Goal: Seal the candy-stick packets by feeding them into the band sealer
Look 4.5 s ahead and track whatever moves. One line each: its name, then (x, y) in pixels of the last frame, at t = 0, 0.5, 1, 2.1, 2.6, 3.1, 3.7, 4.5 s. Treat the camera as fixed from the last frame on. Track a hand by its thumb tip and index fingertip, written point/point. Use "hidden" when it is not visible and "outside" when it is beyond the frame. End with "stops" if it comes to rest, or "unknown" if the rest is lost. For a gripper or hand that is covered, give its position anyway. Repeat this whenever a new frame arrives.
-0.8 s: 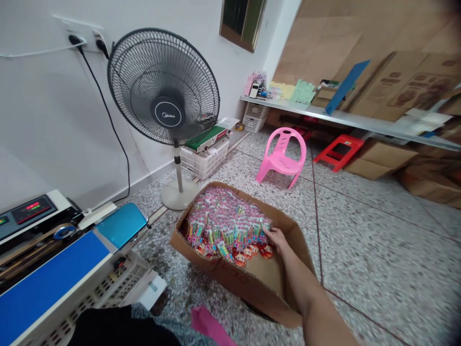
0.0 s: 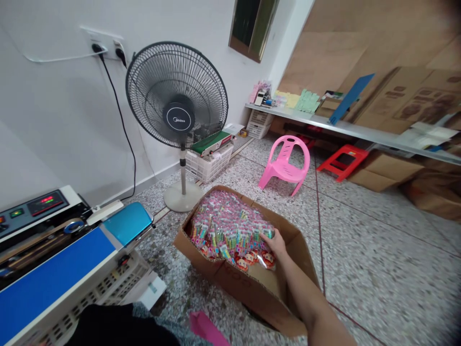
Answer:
bunch of candy-stick packets: (259, 246) (274, 242) (241, 220) (17, 340) (13, 343) (10, 343) (9, 331) (19, 330)
candy-stick packet: hidden hidden hidden hidden (61, 268) (68, 253) outside outside
candy-stick packet: hidden hidden hidden hidden hidden hidden (47, 294) outside
right hand: (261, 233)/(268, 230) (273, 230)/(280, 228) (240, 207)/(245, 196) (20, 315)/(28, 295) (65, 258)/(78, 245) (71, 243)/(76, 232) (46, 276)/(54, 266) (24, 286)/(32, 287)

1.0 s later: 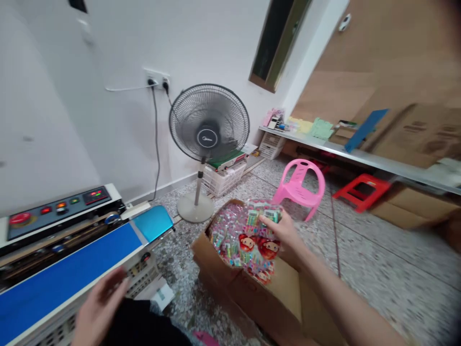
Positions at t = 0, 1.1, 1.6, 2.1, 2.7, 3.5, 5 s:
bunch of candy-stick packets: (261, 231) (75, 303) (68, 306) (65, 306) (65, 296) (70, 297) (68, 302)
candy-stick packet: hidden hidden (108, 250) (108, 240) outside outside hidden
candy-stick packet: hidden hidden hidden hidden (95, 270) (64, 256) hidden
right hand: (260, 218)/(265, 210) (82, 281)/(85, 266) (110, 242)/(118, 234) (110, 232)/(114, 223) (95, 255)/(100, 249) (81, 259)/(83, 262) (133, 219)/(133, 220)

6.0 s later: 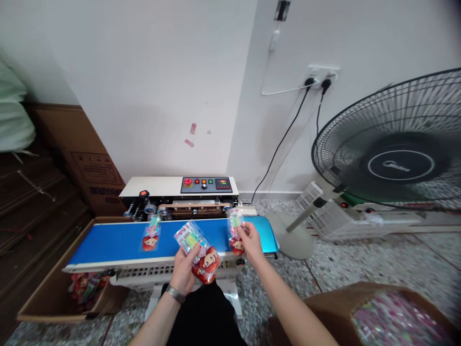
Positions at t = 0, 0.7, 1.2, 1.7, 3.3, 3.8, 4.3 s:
bunch of candy-stick packets: (197, 252) (204, 253) (200, 251) (199, 254) (202, 261) (205, 255) (238, 229)
candy-stick packet: (236, 233) (206, 224) (206, 224) (206, 224) hidden hidden hidden
candy-stick packet: hidden hidden (223, 240) (230, 227) hidden hidden hidden
left hand: (200, 244)/(197, 240) (206, 244)/(203, 238) (205, 244)/(201, 237) (203, 248)/(198, 241) (200, 249)/(197, 246) (200, 243)/(200, 242) (187, 264)/(187, 258)
right hand: (238, 227)/(240, 225) (210, 250)/(210, 234) (227, 237)/(230, 235) (232, 222)/(235, 217) unknown

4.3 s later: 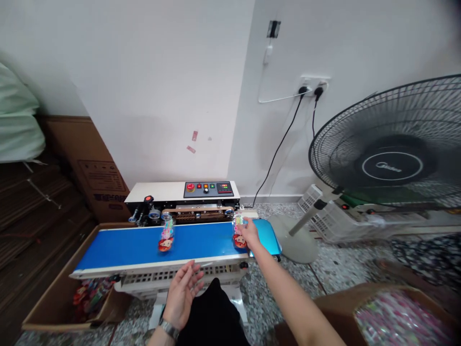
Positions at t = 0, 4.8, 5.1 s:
large bunch of candy-stick packets: hidden outside (307, 333)
left hand: (192, 267)/(191, 261) (263, 311)/(253, 281) (308, 333)/(286, 275)
right hand: (238, 225)/(241, 218) outside (310, 297)/(302, 276)

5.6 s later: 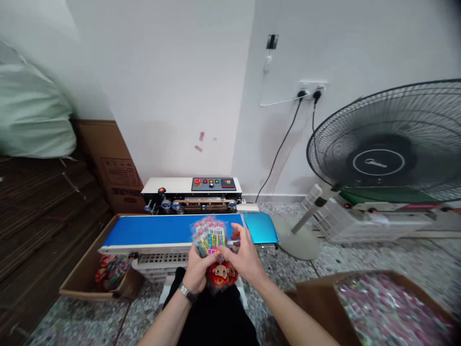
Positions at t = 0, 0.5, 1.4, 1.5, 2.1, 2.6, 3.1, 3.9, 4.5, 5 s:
large bunch of candy-stick packets: (215, 252) (202, 247) (203, 241) (205, 241) (199, 237) (199, 236) (198, 240) (202, 237) (199, 238) (202, 238)
candy-stick packet: hidden (212, 237) (206, 201) (206, 201) (206, 201) (206, 201) hidden hidden hidden hidden
candy-stick packet: hidden hidden hidden hidden (217, 237) (217, 237) (236, 223) (206, 212) stops
candy-stick packet: hidden hidden hidden hidden hidden hidden hidden hidden (236, 221) (199, 210)
left hand: (218, 252)/(208, 238) (203, 240)/(198, 232) (204, 235)/(198, 228) (205, 233)/(199, 228) (204, 229)/(198, 225) (205, 229)/(198, 225) (197, 231)/(189, 228) (201, 228)/(194, 225) (201, 230)/(192, 226) (205, 229)/(198, 225)
right hand: (221, 247)/(230, 225) (221, 232)/(225, 230) (215, 229)/(216, 221) (212, 235)/(214, 226) (217, 228)/(218, 222) (220, 228)/(220, 228) (240, 216)/(240, 216) (211, 237)/(212, 228) (235, 213)/(239, 208) (218, 229)/(218, 223)

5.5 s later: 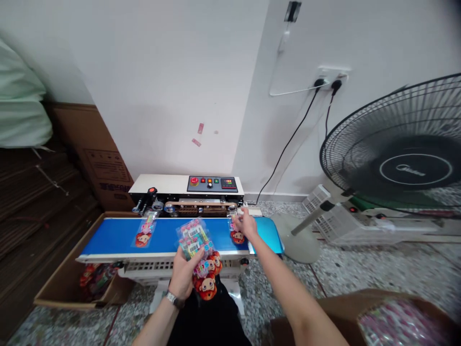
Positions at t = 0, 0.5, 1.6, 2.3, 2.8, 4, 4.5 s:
candy-stick packet: (236, 228) (194, 219) hidden hidden hidden hidden hidden
candy-stick packet: hidden (213, 247) (197, 219) (197, 219) hidden hidden hidden
candy-stick packet: hidden hidden (218, 239) (230, 229) (185, 227) hidden hidden
candy-stick packet: hidden hidden hidden hidden (244, 231) (161, 229) (161, 229)
candy-stick packet: hidden hidden hidden hidden hidden (247, 229) (213, 224)
right hand: (236, 217)/(239, 210) (220, 233)/(218, 235) (225, 231)/(222, 232) (230, 220)/(229, 216) (248, 221)/(246, 224) (255, 219)/(253, 221) (217, 235)/(215, 232)

